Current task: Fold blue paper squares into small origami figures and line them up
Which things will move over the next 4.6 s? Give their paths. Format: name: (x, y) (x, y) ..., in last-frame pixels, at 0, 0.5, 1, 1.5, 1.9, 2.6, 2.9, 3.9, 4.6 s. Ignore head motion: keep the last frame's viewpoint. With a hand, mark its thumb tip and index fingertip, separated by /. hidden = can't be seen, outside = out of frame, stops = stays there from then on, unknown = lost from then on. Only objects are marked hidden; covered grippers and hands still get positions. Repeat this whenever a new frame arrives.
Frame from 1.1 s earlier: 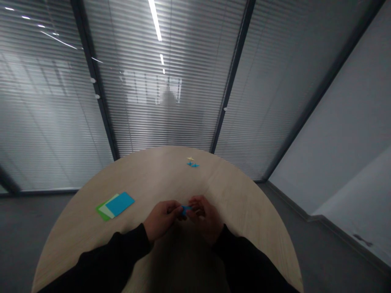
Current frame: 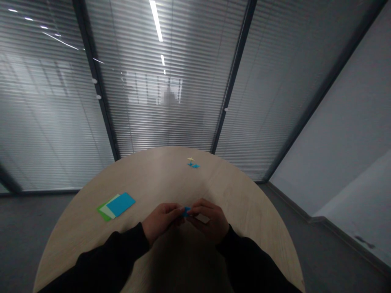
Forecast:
left hand: (187, 208)/(185, 219) (187, 210)/(184, 220) (187, 210)/(185, 220) (188, 210)/(186, 219) (187, 211)/(188, 214) (185, 206)/(187, 214) (187, 210)/(189, 209) (187, 212)/(188, 213) (189, 212)/(190, 210)

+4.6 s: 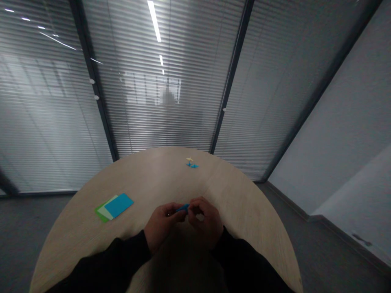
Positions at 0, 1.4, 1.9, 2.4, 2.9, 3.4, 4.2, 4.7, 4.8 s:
left hand: (188, 212)/(189, 210) (187, 210)/(185, 203) (187, 210)/(187, 208) (189, 210)/(187, 210) stops

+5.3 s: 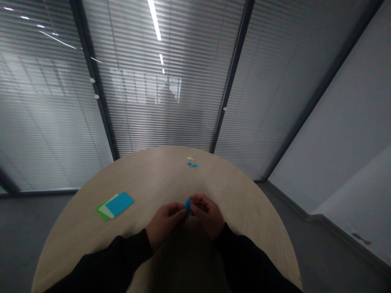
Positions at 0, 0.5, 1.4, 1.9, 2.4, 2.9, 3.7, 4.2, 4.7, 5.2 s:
left hand: (190, 209)/(189, 215) (188, 207)/(187, 214) (188, 207)/(188, 214) (185, 205)/(185, 210) (183, 204)/(182, 207) (184, 206)/(183, 200) (183, 208)/(182, 208) (186, 210)/(184, 210) (186, 207)/(183, 208) (185, 206)/(182, 203)
right hand: (190, 205)/(191, 199) (188, 210)/(189, 202) (187, 209)/(189, 212) (185, 206)/(185, 206) (184, 209)/(184, 207) (191, 207)/(186, 206) stops

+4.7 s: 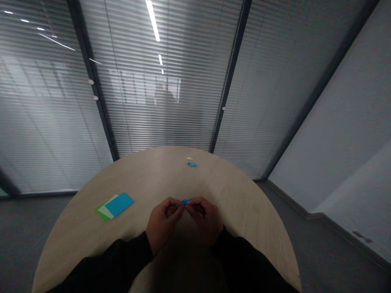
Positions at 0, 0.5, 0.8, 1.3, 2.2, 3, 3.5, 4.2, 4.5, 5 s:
right hand: (187, 207)/(188, 207) (188, 207)/(187, 206) (187, 207)/(187, 208) (186, 207)/(190, 200) (187, 208)/(191, 201) (186, 208)/(188, 206) (186, 207)/(189, 205) (188, 207)/(192, 198) (187, 206)/(188, 205) (186, 208)/(186, 208)

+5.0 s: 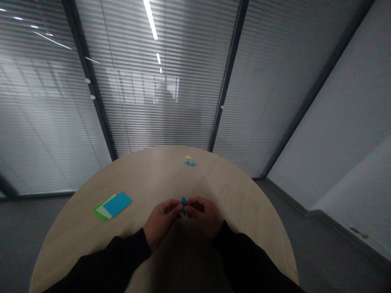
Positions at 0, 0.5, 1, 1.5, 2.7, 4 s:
left hand: (185, 207)/(186, 206) (185, 207)/(187, 207) (185, 208)/(188, 212) (184, 205)/(186, 209) (184, 206)/(184, 210) (186, 210)/(184, 219)

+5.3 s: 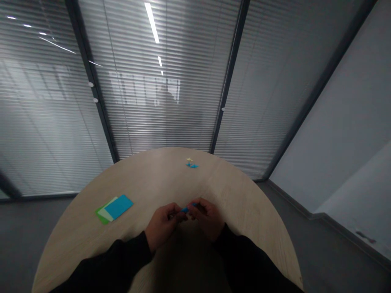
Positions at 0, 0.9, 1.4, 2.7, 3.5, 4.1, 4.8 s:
left hand: (185, 213)/(184, 218) (184, 209)/(184, 208) (183, 208)/(184, 206) (184, 209)/(186, 209) stops
right hand: (188, 205)/(188, 207) (184, 211)/(187, 204) (188, 207)/(187, 205) (184, 212)/(185, 211) (188, 212)/(187, 211) stops

